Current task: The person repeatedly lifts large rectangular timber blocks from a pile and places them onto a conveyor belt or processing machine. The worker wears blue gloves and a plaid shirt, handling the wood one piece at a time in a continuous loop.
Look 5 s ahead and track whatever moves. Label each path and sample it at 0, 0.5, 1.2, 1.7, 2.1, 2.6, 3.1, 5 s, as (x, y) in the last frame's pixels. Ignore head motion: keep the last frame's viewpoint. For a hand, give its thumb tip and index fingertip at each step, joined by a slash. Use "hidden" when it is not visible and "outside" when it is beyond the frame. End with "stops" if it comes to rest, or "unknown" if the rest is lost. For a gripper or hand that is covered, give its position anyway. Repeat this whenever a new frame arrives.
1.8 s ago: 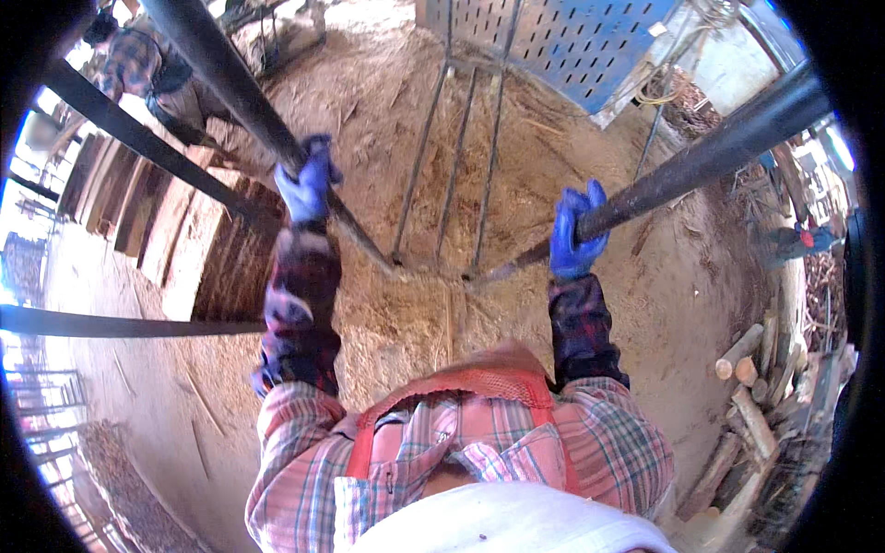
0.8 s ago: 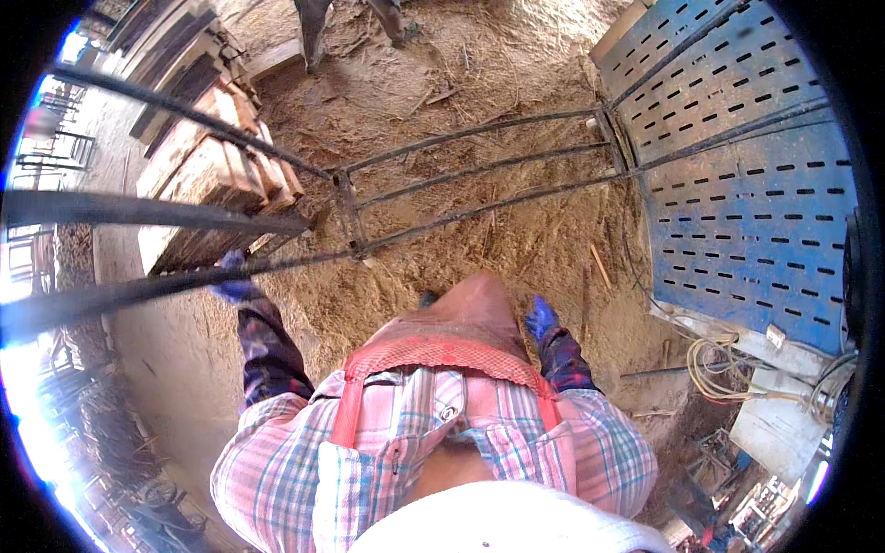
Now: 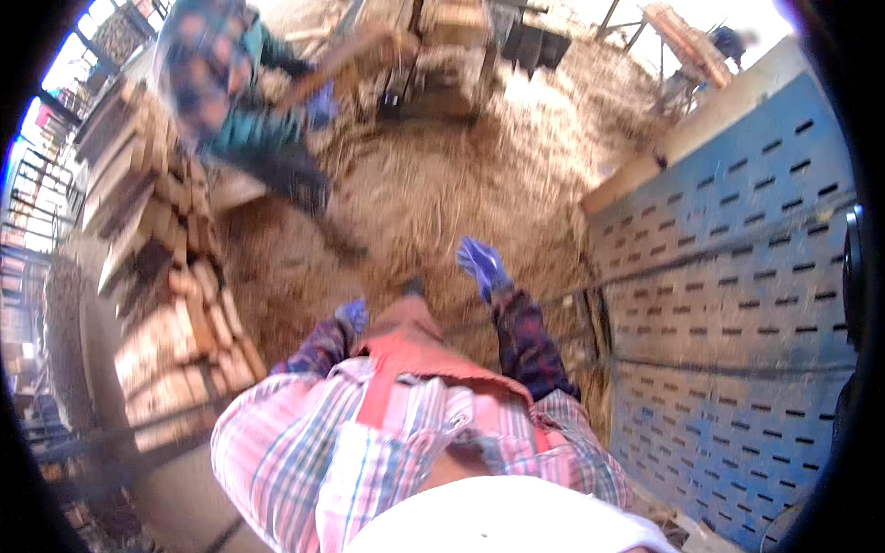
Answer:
orange wood slab with dark bark edges: (456, 17) (456, 17) (447, 49) (474, 140) (535, 230) (623, 328) hidden hidden
thick pale timber block: hidden hidden hidden (481, 21) (481, 21) (481, 21) outside hidden
left hand: (363, 301)/(358, 308) (425, 136)/(430, 143) (454, 63)/(434, 65) (443, 109)/(450, 109) (533, 204)/(531, 207) (597, 266)/(593, 258) (376, 55)/(380, 62) (219, 210)/(223, 206)
right hand: (473, 240)/(462, 243) (461, 96)/(461, 93) (490, 46)/(491, 49) (515, 144)/(507, 152) (576, 246)/(568, 245) (605, 343)/(598, 336) (467, 65)/(460, 70) (318, 87)/(321, 88)

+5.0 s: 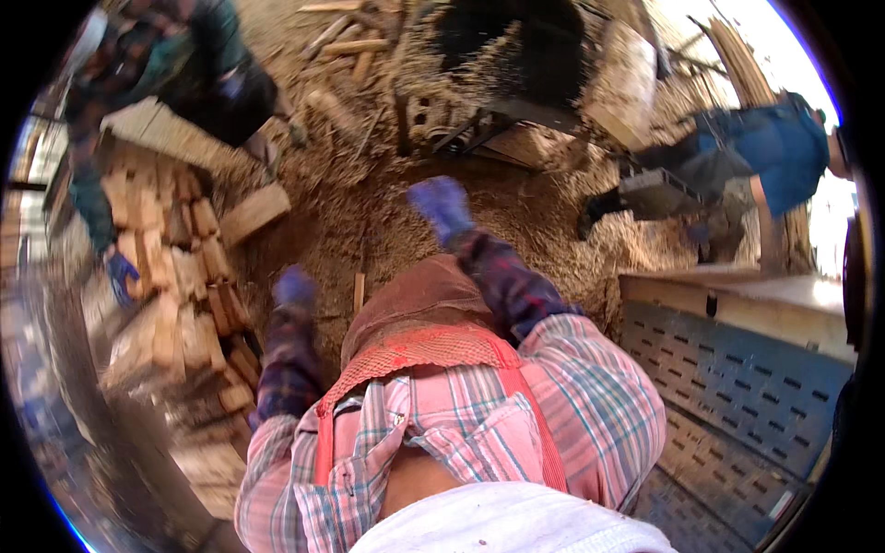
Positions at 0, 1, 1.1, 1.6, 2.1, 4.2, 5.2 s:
long timber block with rough edge: (619, 86) (616, 132) (598, 149) (531, 181) (630, 203) hidden hidden
left hand: (287, 270)/(292, 263) (547, 163)/(531, 161) (558, 180)/(542, 178) (502, 239)/(465, 234) (605, 291)/(571, 312) (455, 168)/(444, 170) (610, 43)/(605, 43)
right hand: (420, 200)/(422, 191) (615, 215)/(593, 216) (627, 197)/(603, 197) (558, 118)/(542, 122) (506, 57)/(456, 48) (595, 250)/(591, 256) (703, 53)/(701, 52)

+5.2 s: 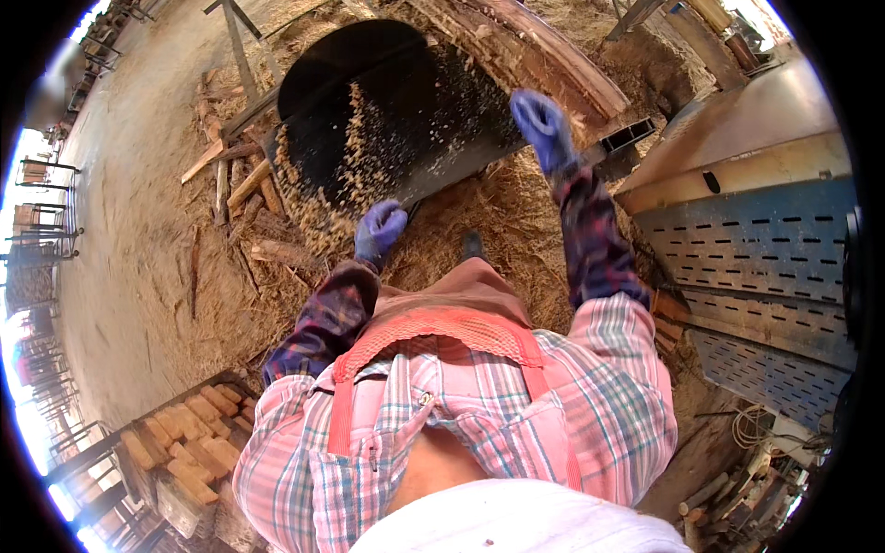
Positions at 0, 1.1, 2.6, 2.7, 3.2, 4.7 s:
reddish striped wood slabs: (539, 55) (422, 143) (646, 266) (646, 266) (646, 266) hidden
bark-covered slab with yellow patch: hidden hidden (483, 54) (468, 69) (432, 119) (660, 307)
left hand: (399, 215)/(397, 208) (407, 230)/(422, 240) (435, 252)/(439, 261) (418, 244)/(417, 253) (432, 185)/(455, 195) (443, 263)/(445, 272)
right hand: (520, 106)/(516, 97) (453, 133)/(466, 127) (502, 67)/(533, 57) (514, 60)/(544, 60) (457, 102)/(493, 93) (490, 279)/(487, 277)

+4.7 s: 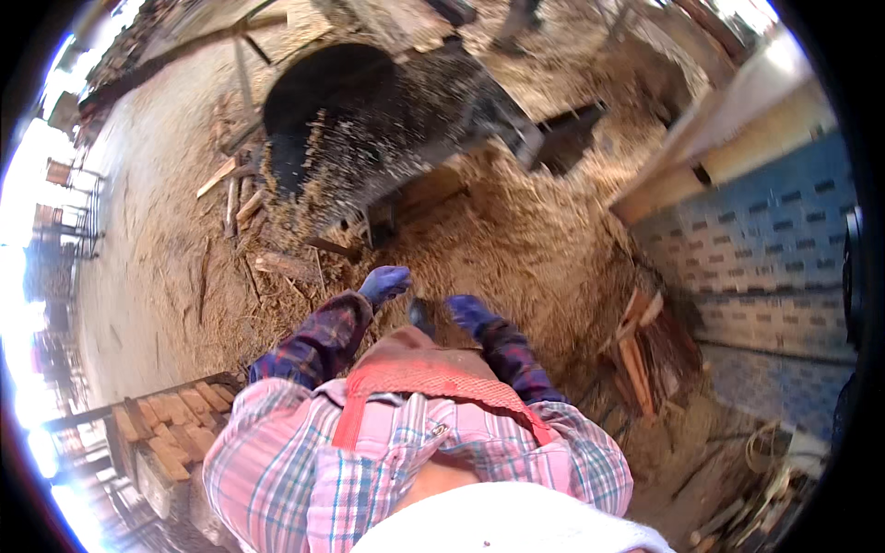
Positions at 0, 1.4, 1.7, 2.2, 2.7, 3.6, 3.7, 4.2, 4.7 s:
tan bark-edged wood slabs: hidden (402, 128) (365, 183) (486, 291) (679, 347) (659, 350) (659, 350) hidden hidden
wide tan wood slab: hidden hidden hidden hidden hidden (463, 246) (483, 310) (703, 388) (659, 352)
left hand: (410, 273)/(413, 283) (413, 199)/(427, 203) (356, 264)/(375, 271) (444, 225)/(466, 233) (476, 286)/(474, 287) (402, 220)/(418, 238) (437, 225)/(466, 251) (653, 327)/(652, 313) (340, 275)/(340, 283)
right hand: (462, 298)/(459, 296) (419, 112)/(447, 109) (405, 177)/(408, 175) (499, 336)/(506, 335) (628, 351)/(620, 345) (492, 285)/(504, 271) (509, 353)/(522, 338) (683, 410)/(683, 406) (377, 333)/(381, 333)

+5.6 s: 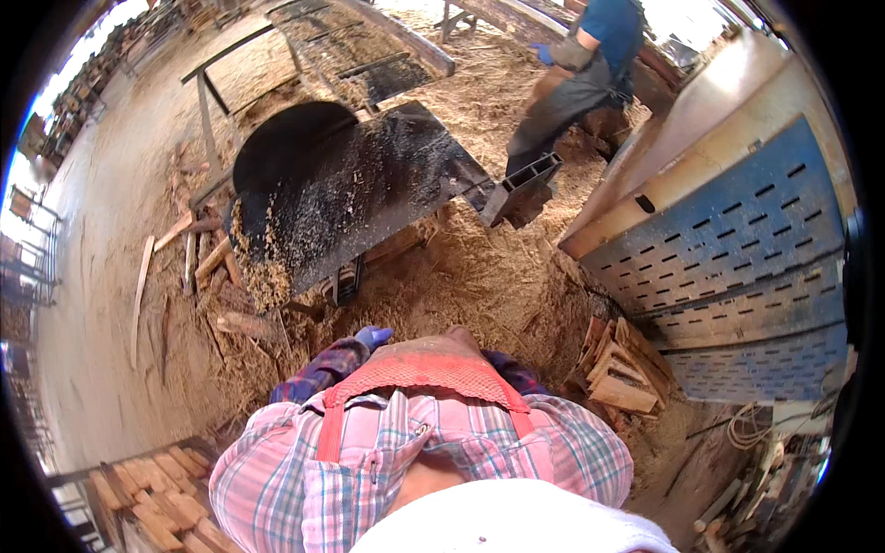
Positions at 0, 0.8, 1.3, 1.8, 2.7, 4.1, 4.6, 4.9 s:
thick pale-topped slab bundle with bark: hidden hidden (440, 105) (440, 105) (467, 118) (377, 157) (334, 178) (316, 219)
left hand: (392, 332)/(389, 341) (351, 363)/(348, 361) (345, 326)/(348, 330) (403, 206)/(406, 213) (485, 166)/(450, 165) (397, 194)/(363, 211) (358, 222)/(327, 235) (303, 264)/(280, 260)
right hand: (484, 362)/(487, 354) (436, 336)/(437, 334) (454, 288)/(448, 289) (528, 109)/(527, 105) (496, 109)/(491, 112) (432, 128)/(431, 140) (376, 134)/(387, 128) (360, 182)/(359, 190)

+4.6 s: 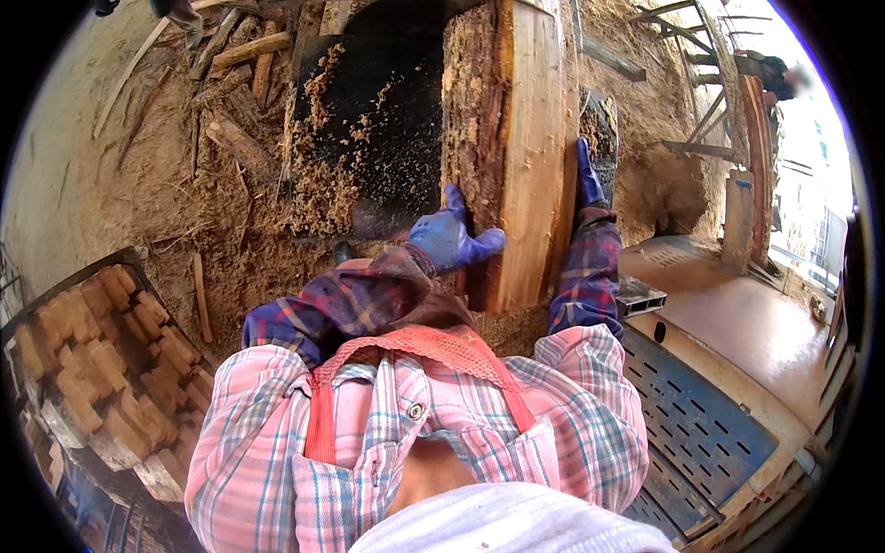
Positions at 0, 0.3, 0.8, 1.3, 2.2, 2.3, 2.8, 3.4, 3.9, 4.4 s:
thick pale-topped slab bundle with bark: (512, 155) (449, 184) (441, 291) (544, 489) hidden hidden hidden hidden hidden hidden
slab bundle with orange streak: hidden hidden hidden hidden (664, 212) (664, 212) (630, 205) (567, 207) (512, 209) (457, 250)
left hand: (500, 239)/(437, 191) (400, 244)/(355, 184) (405, 350)/(399, 324) (560, 467)/(565, 456) (574, 299)/(564, 280) (561, 257)/(545, 240) (598, 278)/(545, 225) (543, 289)/(484, 230) (484, 281)/(433, 220) (425, 305)/(395, 262)
right hand: (587, 138)/(593, 129) (518, 157)/(502, 153) (505, 279)/(497, 268) (544, 487)/(545, 474) (705, 233)/(706, 216) (680, 189)/(676, 174) (638, 182)/(619, 181) (602, 176)/(593, 167) (565, 168)/(565, 153) (504, 205)/(493, 189)

